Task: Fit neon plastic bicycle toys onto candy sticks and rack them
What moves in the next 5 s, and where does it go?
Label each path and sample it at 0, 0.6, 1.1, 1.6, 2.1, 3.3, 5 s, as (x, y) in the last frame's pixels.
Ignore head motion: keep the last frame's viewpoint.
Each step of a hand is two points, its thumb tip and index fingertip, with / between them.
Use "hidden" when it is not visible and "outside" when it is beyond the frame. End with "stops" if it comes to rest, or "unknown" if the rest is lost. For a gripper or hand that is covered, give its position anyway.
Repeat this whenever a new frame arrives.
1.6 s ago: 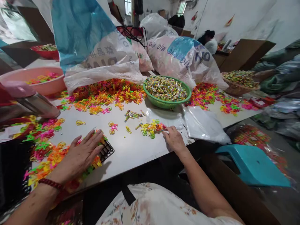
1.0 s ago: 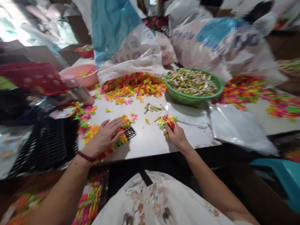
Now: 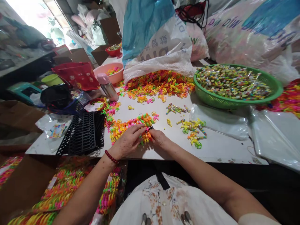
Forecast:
yellow-green bicycle toy on candy stick: hidden (190, 128) (179, 136) (154, 132) (153, 133) hidden hidden
left hand: (143, 139)/(150, 128) (150, 143)/(153, 128) (150, 142)/(154, 130) (149, 142)/(153, 126) (149, 142)/(152, 125) (152, 139)/(156, 127) (152, 140)/(156, 124)
right hand: (150, 137)/(148, 138) (186, 139)/(181, 136) (180, 139)/(176, 136) (152, 135)/(150, 135) (152, 137)/(148, 134) (150, 137)/(147, 133) (155, 130)/(154, 131)

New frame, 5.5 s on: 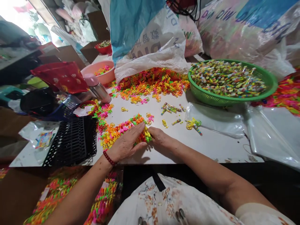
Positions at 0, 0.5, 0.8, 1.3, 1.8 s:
yellow bicycle toy on candy stick: (194, 125) (194, 125) (194, 126) (155, 130) hidden
left hand: (144, 144)/(146, 125) (149, 143)/(152, 127) (149, 144)/(152, 126) (150, 145)/(151, 126) (150, 142)/(153, 124)
right hand: (147, 138)/(147, 139) (149, 136)/(147, 134) (198, 131)/(198, 129) (154, 134)/(153, 135) unknown

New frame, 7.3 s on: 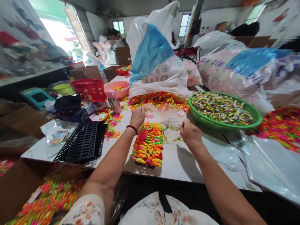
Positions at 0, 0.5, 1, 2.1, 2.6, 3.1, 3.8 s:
black rack filled with neon bicycle toys: (149, 144) (149, 144) (147, 143) (151, 155) (153, 157) (151, 158) (154, 153)
clear plastic bag: (163, 117) (152, 116) (150, 119) (151, 122) (152, 122) stops
left hand: (144, 108)/(145, 111) (138, 113)/(138, 113) (140, 125)/(140, 129) (141, 137)/(138, 138) (143, 139)/(139, 140) (140, 149)/(136, 149) (137, 138)/(136, 142)
right hand: (180, 126)/(181, 126) (163, 118)/(163, 119) (161, 131)/(162, 131) unknown

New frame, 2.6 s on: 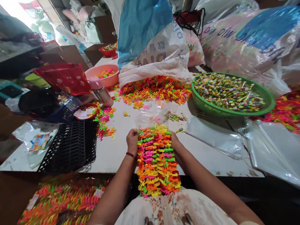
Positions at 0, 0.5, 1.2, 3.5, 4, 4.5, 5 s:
black rack filled with neon bicycle toys: (157, 161) (156, 162) (159, 161) (151, 144) (151, 144) (151, 144) (156, 151)
clear plastic bag: (153, 117) (152, 121) (155, 120) (151, 140) (151, 140) (151, 140) (155, 144)
small white paper label: hidden hidden hidden hidden hidden (87, 113) (164, 168)
left hand: (142, 135)/(138, 136) (140, 148)/(136, 147) (135, 136)/(135, 141) (128, 163)/(130, 162) (91, 109)/(87, 108) (90, 103)/(90, 105) (159, 160)/(158, 163)
right hand: (161, 134)/(164, 136) (166, 149)/(165, 151) (168, 131)/(168, 136) unknown

